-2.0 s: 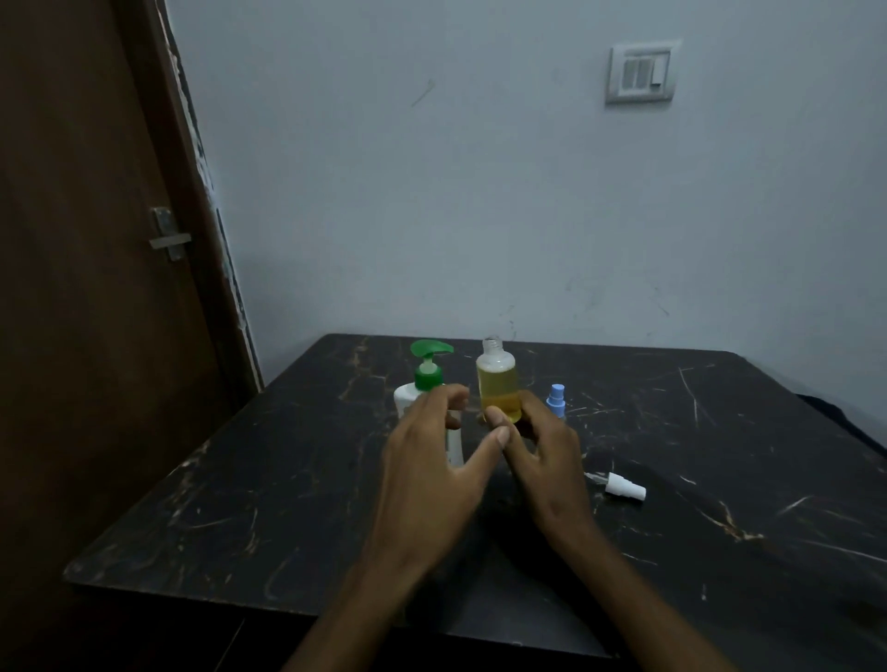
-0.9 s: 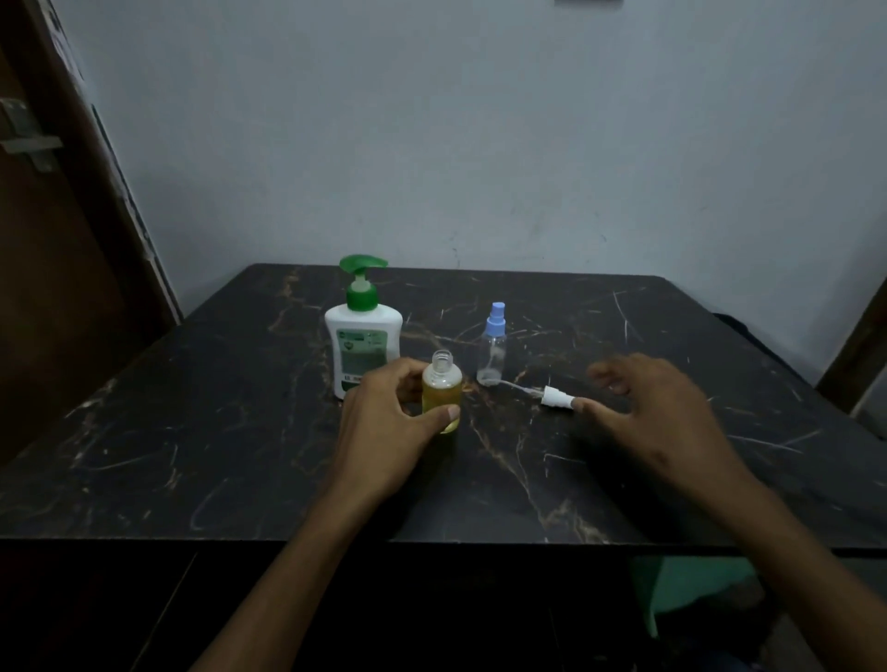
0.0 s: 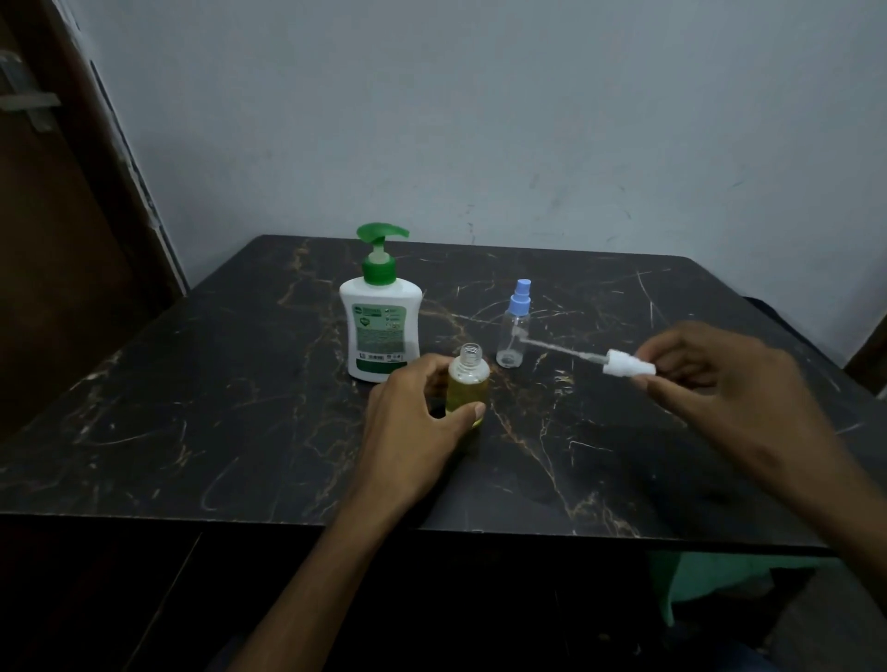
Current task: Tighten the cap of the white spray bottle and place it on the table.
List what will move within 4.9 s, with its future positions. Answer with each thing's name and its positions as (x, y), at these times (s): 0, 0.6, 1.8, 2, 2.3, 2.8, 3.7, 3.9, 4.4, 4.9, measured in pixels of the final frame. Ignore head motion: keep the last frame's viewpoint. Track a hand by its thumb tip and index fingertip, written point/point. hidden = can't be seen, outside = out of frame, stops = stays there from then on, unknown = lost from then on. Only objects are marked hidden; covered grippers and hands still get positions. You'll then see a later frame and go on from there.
white spray cap with tube: (624, 364) (559, 311) (461, 343) (459, 343) (462, 343) (460, 342) (460, 336) (460, 342) (463, 343) (462, 332)
right hand: (637, 390)/(637, 369) (586, 326)/(578, 302) (479, 336)/(472, 334) (471, 332)/(479, 332) (473, 330)/(462, 324) (480, 334)/(459, 333) (425, 347)/(486, 332) (451, 361)/(478, 351) (476, 352)/(456, 357) (419, 336)/(485, 332)

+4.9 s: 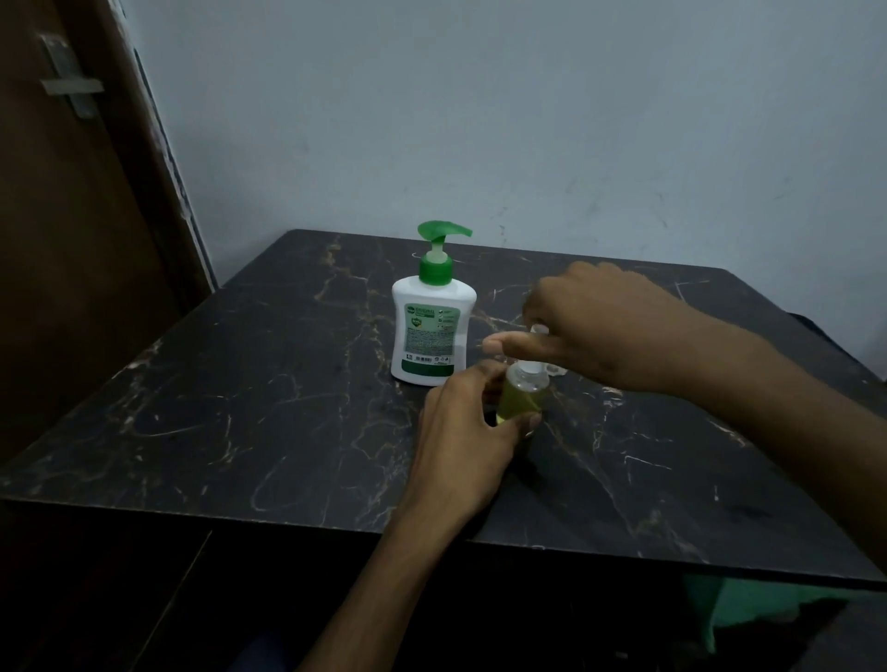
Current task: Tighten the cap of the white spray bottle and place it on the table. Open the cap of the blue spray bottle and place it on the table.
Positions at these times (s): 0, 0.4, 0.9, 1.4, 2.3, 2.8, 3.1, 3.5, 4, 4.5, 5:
small clear bottle of yellow liquid: (523, 395) (522, 397) (522, 398) (527, 389) (544, 345) (558, 343) stops
white spray cap with tube: (536, 337) (533, 348) (532, 347) (535, 343) (551, 301) (567, 295) stops
small clear bottle with sticker: (556, 369) (556, 369) (556, 369) (556, 369) (586, 356) (639, 415) (598, 451) (569, 452) (567, 458) (562, 467) (540, 448)
blue spray cap with tube: hidden (567, 309) (567, 309) (567, 309) (603, 312) (665, 350) (641, 398) (660, 408) (647, 414) (639, 409) (742, 324)
left hand: (538, 412)/(529, 371) (537, 414)/(526, 377) (538, 416)/(531, 375) (539, 410)/(535, 373) (552, 360)/(538, 335) (634, 443)/(591, 342) (610, 453)/(608, 389) (586, 469)/(603, 410) (593, 468)/(590, 420) (588, 472)/(594, 417) (561, 466)/(566, 419)
right hand: (484, 338)/(549, 337) (540, 344)/(549, 334) (500, 356)/(551, 356) (597, 326)/(626, 350) (582, 357)/(583, 325) (625, 417)/(639, 393) (611, 439)/(615, 424) (581, 400)/(656, 426) (631, 435)/(599, 426) (599, 433)/(600, 418) (710, 337)/(712, 313)

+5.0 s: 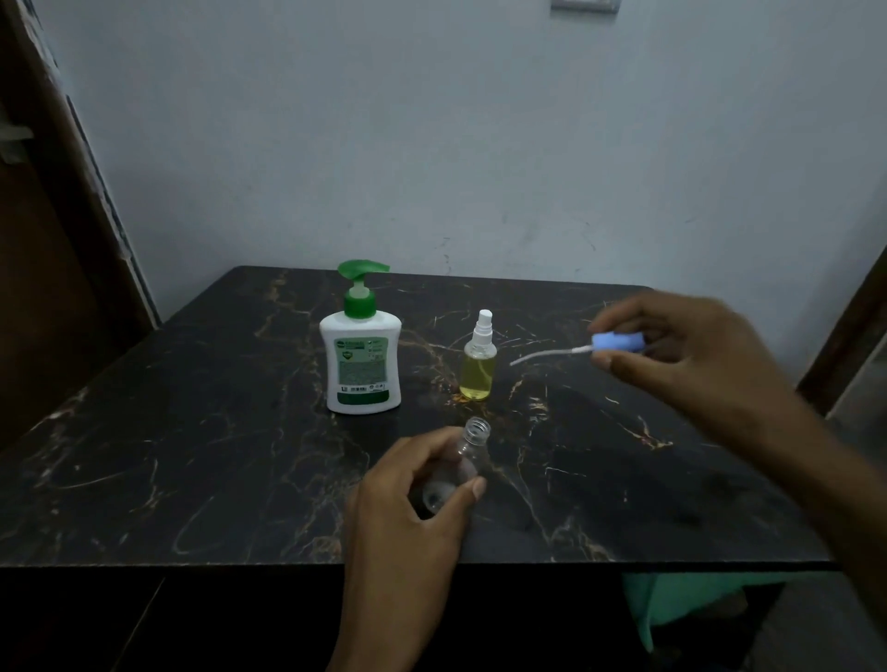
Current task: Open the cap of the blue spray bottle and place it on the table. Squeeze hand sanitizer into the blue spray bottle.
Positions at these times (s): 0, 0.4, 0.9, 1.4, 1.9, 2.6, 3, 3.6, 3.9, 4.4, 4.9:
small clear bottle with sticker: (456, 468) (435, 488) (439, 493) (444, 446) (424, 332) (414, 314) stops
blue spray cap with tube: (614, 344) (486, 405) (474, 401) (473, 402) hidden hidden hidden hidden hidden hidden hidden
left hand: (478, 484)/(476, 439) (458, 507)/(452, 453) (461, 516)/(456, 463) (461, 463)/(448, 415) (353, 155)/(355, 156) (369, 251)/(372, 261) (372, 256)/(373, 265) (378, 257)/(378, 260) (378, 258)/(374, 264) (381, 249)/(375, 256) (382, 255)/(373, 269)
right hand: (596, 356)/(596, 334) (490, 415)/(490, 397) (473, 404)/(495, 402) (439, 495)/(431, 432) (407, 350)/(423, 327) (407, 331)/(419, 304) (423, 349)/(428, 308) (413, 343)/(422, 309) (419, 354)/(427, 318) (416, 347)/(425, 328) (417, 346)/(424, 332)

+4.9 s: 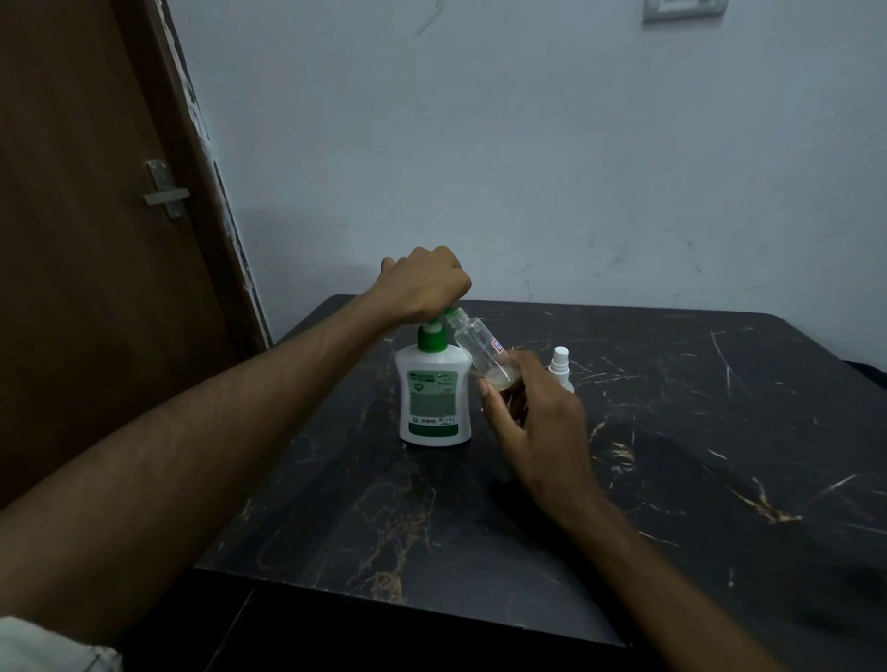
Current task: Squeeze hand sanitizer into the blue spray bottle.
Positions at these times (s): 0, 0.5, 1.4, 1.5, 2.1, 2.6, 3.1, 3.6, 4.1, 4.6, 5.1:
left hand: (456, 288)/(448, 301) (456, 285)/(450, 297) (456, 286)/(457, 286) (456, 284)/(455, 284) (452, 273)/(451, 276) (456, 276)/(468, 282) (460, 278)/(473, 283) (457, 276)/(469, 282) (447, 289)/(449, 283) (445, 291)/(449, 284) (452, 284)/(450, 291)

